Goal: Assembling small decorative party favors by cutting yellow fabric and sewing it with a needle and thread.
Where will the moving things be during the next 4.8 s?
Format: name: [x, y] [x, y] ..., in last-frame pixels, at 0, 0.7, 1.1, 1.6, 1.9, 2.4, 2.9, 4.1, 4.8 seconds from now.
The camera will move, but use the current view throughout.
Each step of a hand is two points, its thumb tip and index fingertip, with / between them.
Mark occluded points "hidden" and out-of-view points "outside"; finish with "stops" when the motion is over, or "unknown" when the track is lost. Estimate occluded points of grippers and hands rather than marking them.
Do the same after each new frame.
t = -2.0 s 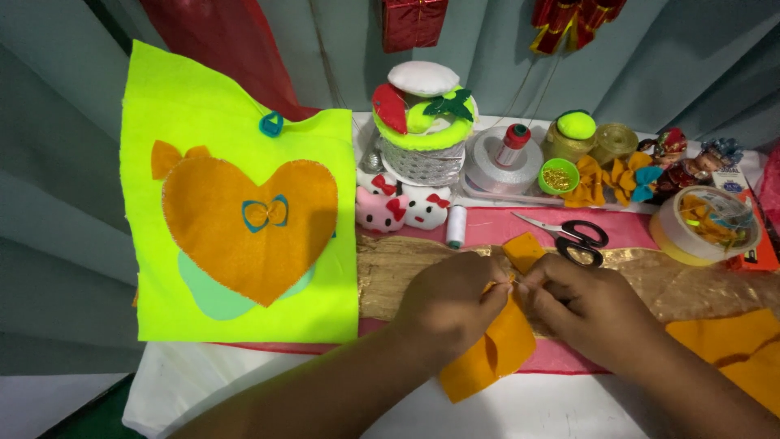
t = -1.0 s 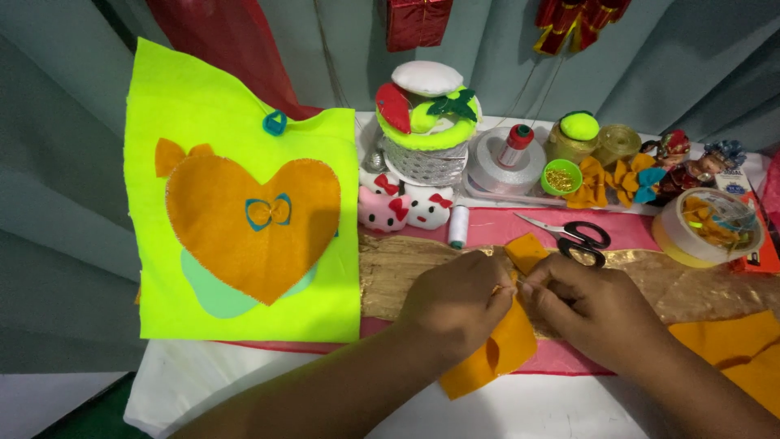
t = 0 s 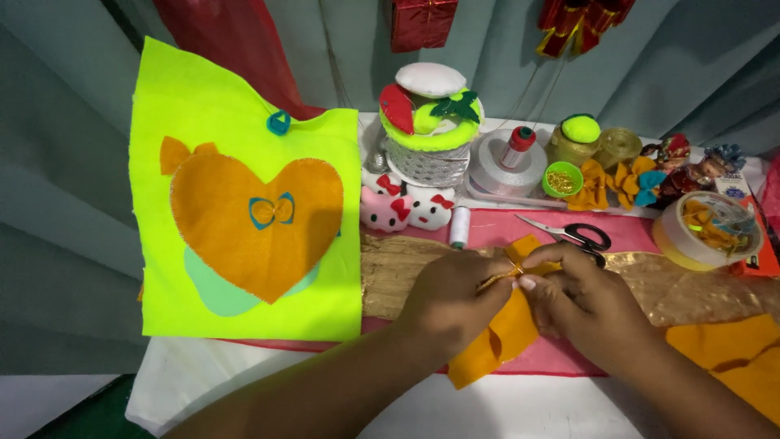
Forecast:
folded yellow felt square: [495, 330] [499, 360] [496, 370] [502, 352] [496, 339] [495, 345] [486, 370] [486, 372] [473, 341]
sewing needle with white thread: [518, 270] [569, 258] [654, 202] [609, 230] [580, 248] [528, 281] [535, 308] [548, 295] [521, 279]
left hand: [505, 277]/[499, 296] [543, 321]/[544, 311] [542, 339]/[545, 338] [538, 306]/[538, 303] [525, 287]/[528, 295] [526, 286]/[524, 298] [538, 326]/[537, 325] [544, 350]/[544, 334] [500, 279]/[494, 287]
right hand: [530, 283]/[528, 270] [575, 238]/[573, 244] [714, 180]/[720, 167] [625, 250]/[609, 232] [544, 287]/[541, 275] [539, 296]/[529, 281] [543, 307]/[537, 305] [554, 284]/[545, 281] [543, 281]/[512, 274]

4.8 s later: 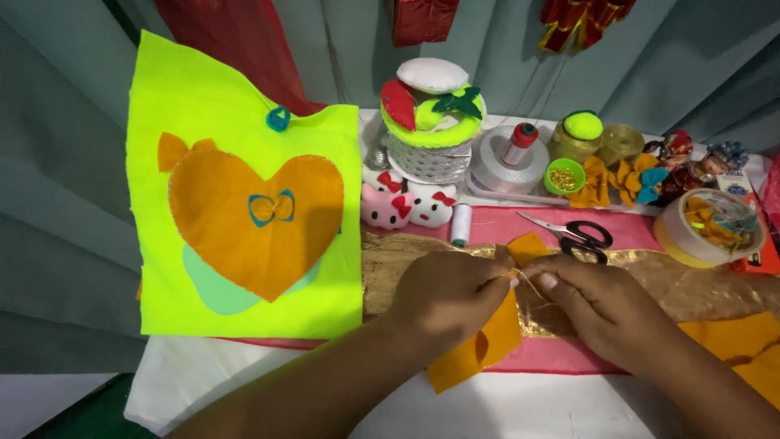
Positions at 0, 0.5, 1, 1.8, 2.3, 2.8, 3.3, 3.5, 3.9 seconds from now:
folded yellow felt square: [477, 340] [479, 336] [479, 335] [483, 337] [487, 342] [477, 338] [484, 346] [489, 356] [494, 372]
sewing needle with white thread: [524, 278] [516, 277] [516, 280] [515, 285] [521, 288] [513, 268] [545, 298] [541, 293] [562, 260]
left hand: [503, 278]/[497, 286] [506, 263]/[491, 286] [510, 260]/[482, 304] [491, 287]/[496, 255] [505, 291]/[491, 297] [491, 269]/[473, 290] [481, 297]/[504, 252] [534, 313]/[518, 319] [533, 330]/[510, 348]
right hand: [546, 280]/[515, 272] [529, 291]/[526, 311] [530, 290]/[522, 305] [526, 300]/[509, 296] [524, 297]/[519, 279] [552, 289]/[517, 286] [567, 285]/[558, 302] [566, 275]/[549, 275] [572, 263]/[559, 267]

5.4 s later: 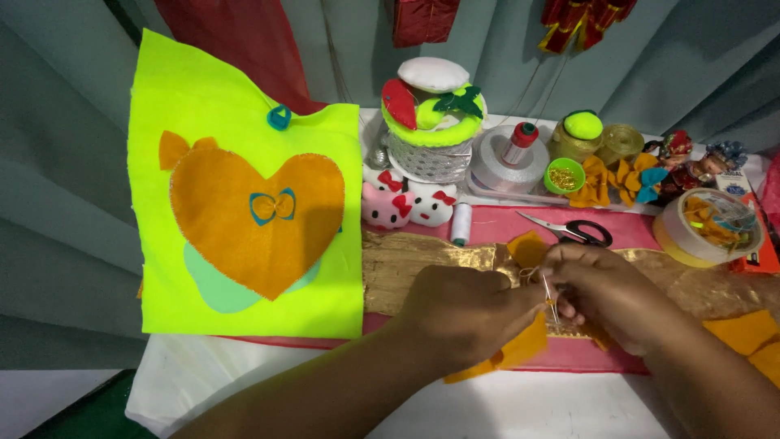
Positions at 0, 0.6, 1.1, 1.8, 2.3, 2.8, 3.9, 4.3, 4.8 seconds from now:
folded yellow felt square: [500, 351] [491, 360] [483, 377] [481, 370] [485, 360] [484, 316] [491, 337] [489, 341] [487, 343]
sewing needle with white thread: [548, 294] [622, 248] [706, 196] [721, 197] hidden hidden [523, 281] [519, 281] [526, 277]
left hand: [530, 312]/[531, 296] [528, 316]/[504, 326] [519, 323]/[513, 327] [516, 316]/[533, 311] [504, 301]/[530, 295] [491, 253]/[497, 256] [517, 286]/[508, 275] [517, 289]/[506, 285] [511, 286]/[501, 282]
right hand: [546, 273]/[547, 283] [585, 261]/[580, 270] [737, 172]/[718, 176] outside/[778, 172] outside unknown

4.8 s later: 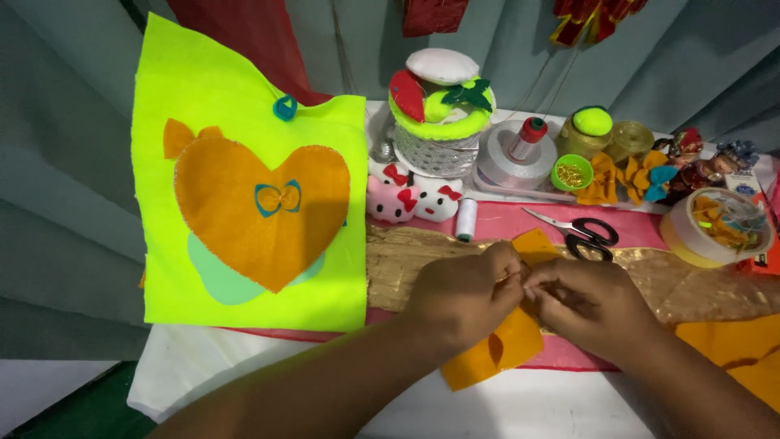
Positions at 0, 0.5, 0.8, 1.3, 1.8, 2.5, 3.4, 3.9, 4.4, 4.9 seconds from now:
folded yellow felt square: [492, 339] [492, 342] [490, 347] [486, 356] [490, 369] [486, 313] [486, 328] [481, 330] [490, 314] [467, 331]
black-handled scissors: [578, 232] [578, 232] [578, 232] [578, 232] [580, 232] [594, 264] [576, 274] [582, 274] [589, 231] [578, 272]
sewing needle with white thread: [533, 273] [540, 270] [535, 279] [563, 258] hidden hidden hidden hidden hidden hidden
left hand: [519, 282]/[508, 278] [522, 291]/[516, 290] [521, 297]/[515, 303] [523, 308]/[525, 302] [544, 325]/[553, 310] [502, 254]/[512, 237] [518, 275]/[527, 256] [517, 278]/[526, 256] [523, 276]/[516, 234] [502, 276]/[513, 267]
right hand: [536, 295]/[528, 289] [556, 260]/[550, 269] [549, 264]/[545, 270] [577, 230]/[566, 233] [601, 231]/[587, 218] [617, 279]/[594, 242] [591, 290]/[577, 285] [598, 286]/[584, 281] [604, 251]/[598, 227] [605, 285]/[582, 268]

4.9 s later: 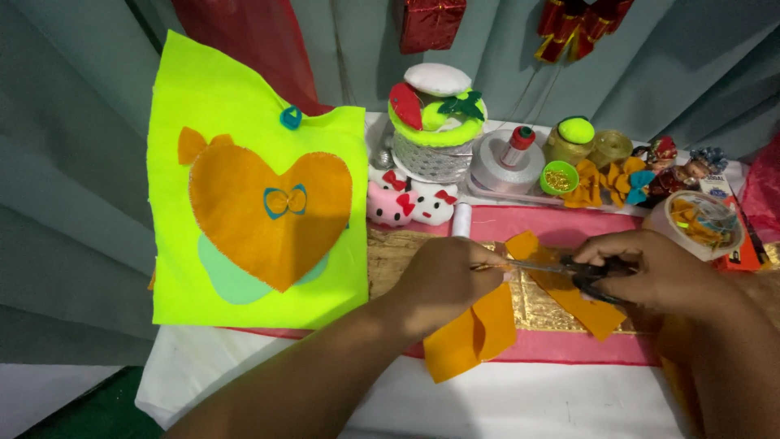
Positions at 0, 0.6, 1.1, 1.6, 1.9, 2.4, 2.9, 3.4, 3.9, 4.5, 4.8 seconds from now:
folded yellow felt square: [469, 327] [467, 327] [464, 331] [463, 332] [461, 332] [461, 333] [460, 333] [468, 333] [508, 303] [550, 239] [532, 237]
black-handled scissors: [570, 271] [569, 273] [571, 276] [568, 279] [567, 280] [564, 281] [566, 278] [562, 230] [569, 221] stops
left hand: [501, 273]/[511, 266] [494, 268]/[504, 264] [499, 278]/[506, 278] [501, 280]/[507, 281] [496, 282]/[503, 280] [493, 283]/[501, 286] [493, 284]/[502, 283] [506, 285]/[523, 266] [506, 241]/[521, 217] [518, 227]/[510, 229] [534, 248]/[523, 232]
right hand: [597, 284]/[574, 268] [595, 290]/[573, 264] [600, 293]/[578, 266] [599, 295]/[574, 270] [597, 295]/[574, 270] [593, 296]/[569, 273] [595, 289]/[575, 270] [580, 246]/[573, 223] [526, 280]/[527, 273] [575, 230]/[584, 201] [550, 254]/[547, 221]

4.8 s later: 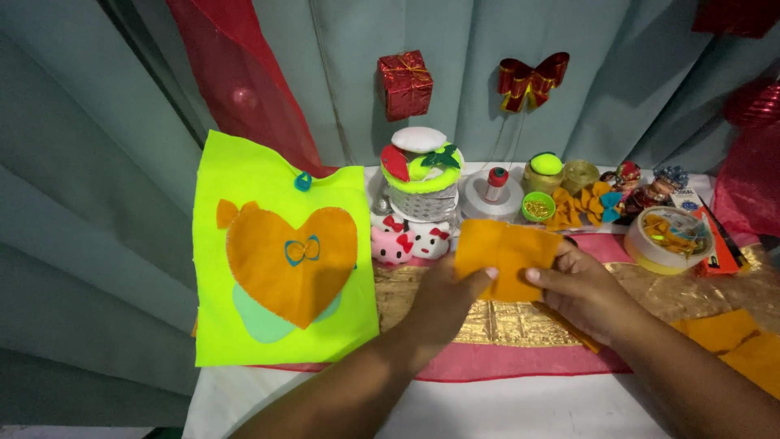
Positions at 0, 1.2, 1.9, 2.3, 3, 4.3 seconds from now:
folded yellow felt square: [507, 261] [520, 282] [519, 266] [520, 267] [508, 246] [465, 221]
black-handled scissors: [541, 244] [541, 244] hidden hidden hidden [576, 267]
left hand: [505, 269]/[499, 257] [471, 270]/[495, 267] [502, 278]/[504, 262] [512, 298]/[508, 290] [503, 271]/[489, 229] [467, 250]/[443, 202]
right hand: [525, 274]/[521, 246] [560, 260]/[543, 255] [552, 249]/[544, 243] [555, 241]/[538, 224] [534, 279]/[540, 225] [580, 275]/[564, 259]

